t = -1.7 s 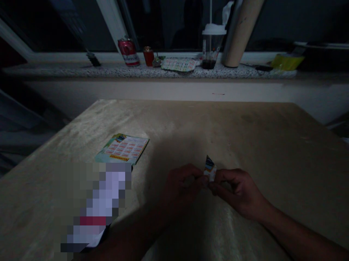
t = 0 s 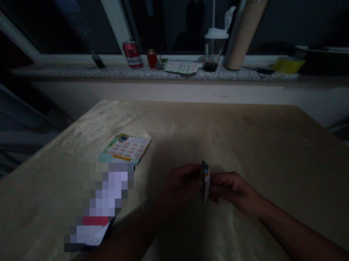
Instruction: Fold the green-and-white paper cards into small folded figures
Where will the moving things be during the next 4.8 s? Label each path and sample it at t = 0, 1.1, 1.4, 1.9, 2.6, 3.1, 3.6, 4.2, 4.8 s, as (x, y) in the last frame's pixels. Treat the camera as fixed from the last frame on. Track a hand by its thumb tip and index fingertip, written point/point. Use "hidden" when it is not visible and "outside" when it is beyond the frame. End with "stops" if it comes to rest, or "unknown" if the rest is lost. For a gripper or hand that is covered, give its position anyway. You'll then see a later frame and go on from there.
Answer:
small folded paper figure: (205, 181) (210, 182) (209, 185) (209, 183) (213, 184) (212, 181) (210, 177) (207, 174) (170, 144)
left hand: (206, 182)/(210, 177) (205, 183)/(210, 179) (204, 182)/(207, 169) (206, 183)/(204, 171) (210, 181)/(209, 172) (214, 184)/(208, 170) (209, 178)/(203, 167) (206, 178)/(203, 168) (151, 156)/(145, 143)
right hand: (209, 189)/(207, 198) (213, 182)/(217, 192) (212, 182)/(216, 191) (212, 184)/(218, 193) (212, 184)/(219, 187) (213, 182)/(222, 182) (211, 186)/(206, 181) (205, 187)/(205, 187) (171, 145)/(172, 142)

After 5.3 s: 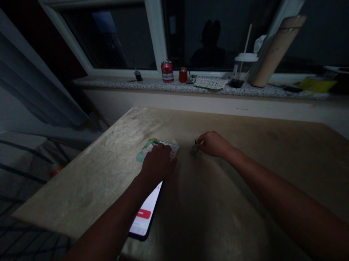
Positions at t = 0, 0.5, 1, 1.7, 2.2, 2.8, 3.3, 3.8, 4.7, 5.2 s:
green-and-white paper card: (156, 147) (160, 145) (171, 138) (241, 176) (238, 189) (234, 194) stops
left hand: (174, 158)/(170, 151) (169, 154)/(167, 157) (173, 145)/(172, 149) (249, 178)/(244, 181) (233, 198)/(233, 187) (239, 219)/(243, 208) (235, 212)/(239, 203) (228, 209)/(237, 200) (229, 216)/(239, 201) (233, 218)/(239, 202)
right hand: (197, 146)/(197, 148) (206, 148)/(206, 149) (215, 154)/(214, 158) (254, 177)/(247, 161) (260, 208)/(263, 216) (255, 206)/(252, 213) (252, 209)/(241, 203) (252, 207)/(245, 203) (259, 193)/(252, 187) (257, 192)/(251, 185)

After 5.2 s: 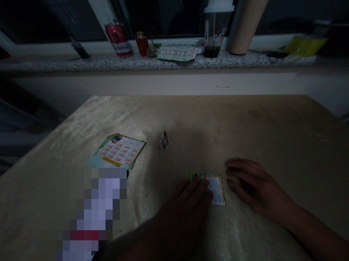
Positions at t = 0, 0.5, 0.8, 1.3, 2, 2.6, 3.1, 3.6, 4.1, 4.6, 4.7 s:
left hand: (205, 216)/(214, 197) (205, 216)/(214, 196) (206, 217)/(215, 197) (206, 217)/(214, 196) (205, 215)/(215, 197) (210, 244)/(212, 196) (206, 255)/(205, 197) (204, 255)/(204, 196) (202, 199)/(204, 199) (200, 204)/(204, 195) (197, 204)/(203, 194)
right hand: (233, 183)/(227, 176) (230, 186)/(222, 175) (229, 188)/(220, 179) (228, 188)/(219, 180) (224, 196)/(212, 183) (218, 195)/(208, 183) (213, 196)/(208, 185) (207, 197)/(209, 186) (210, 199)/(210, 188) (213, 199)/(210, 187) (215, 198)/(210, 186)

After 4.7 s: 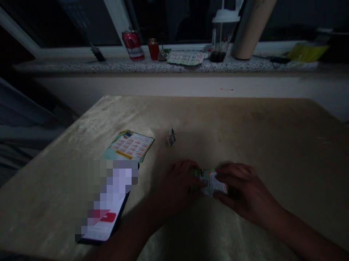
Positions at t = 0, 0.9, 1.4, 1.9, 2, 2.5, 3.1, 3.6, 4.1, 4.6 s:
green-and-white paper card: (210, 181) (215, 184) (219, 173) (215, 165) (216, 167) (217, 167) (216, 170) (219, 174) (221, 174) (218, 176)
left hand: (202, 196)/(207, 187) (204, 197)/(209, 184) (210, 175)/(210, 179) (211, 162)/(210, 161) (211, 165)/(211, 163) (212, 166)/(211, 166) (217, 178)/(212, 172) (217, 182)/(211, 178) (213, 179)/(208, 159) (204, 174)/(214, 178)
right hand: (219, 191)/(214, 180) (223, 196)/(214, 179) (225, 176)/(221, 175) (222, 165)/(223, 165) (224, 166)/(224, 165) (239, 161)/(233, 169) (241, 169)/(242, 171) (239, 178)/(241, 177) (241, 180)/(243, 181) (230, 200)/(229, 204)

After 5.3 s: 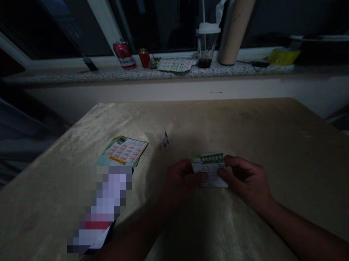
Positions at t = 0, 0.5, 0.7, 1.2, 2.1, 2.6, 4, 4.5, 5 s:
green-and-white paper card: (209, 170) (201, 171) (200, 174) (205, 171) (204, 172) (205, 172) (205, 174) (206, 173) (205, 167)
left hand: (205, 175)/(203, 170) (198, 169)/(189, 152) (192, 171)/(186, 152) (205, 186)/(207, 183) (205, 189)/(206, 187) (206, 188)/(206, 187) (209, 192)/(208, 179) (211, 191)/(208, 185) (205, 180)/(207, 181)
right hand: (218, 172)/(220, 170) (210, 171)/(210, 160) (209, 173)/(207, 157) (212, 171)/(219, 174) (208, 174)/(214, 170) (206, 158)/(213, 161) (213, 184)/(206, 164) (216, 187)/(204, 166) (212, 174)/(205, 170)

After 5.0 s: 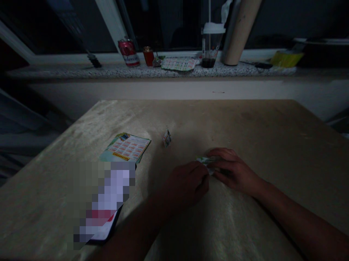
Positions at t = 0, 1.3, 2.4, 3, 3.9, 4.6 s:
green-and-white paper card: (206, 165) (209, 178) (214, 172) (213, 169) (211, 171) (210, 168)
left hand: (206, 177)/(209, 178) (194, 166)/(191, 172) (209, 173)/(210, 178) (203, 171)/(204, 174) (202, 166)/(200, 173) (202, 166)/(204, 159)
right hand: (213, 172)/(206, 168) (217, 176)/(216, 178) (220, 164)/(223, 167) (226, 160)/(226, 157) (215, 171)/(217, 174) (220, 171)/(222, 174)

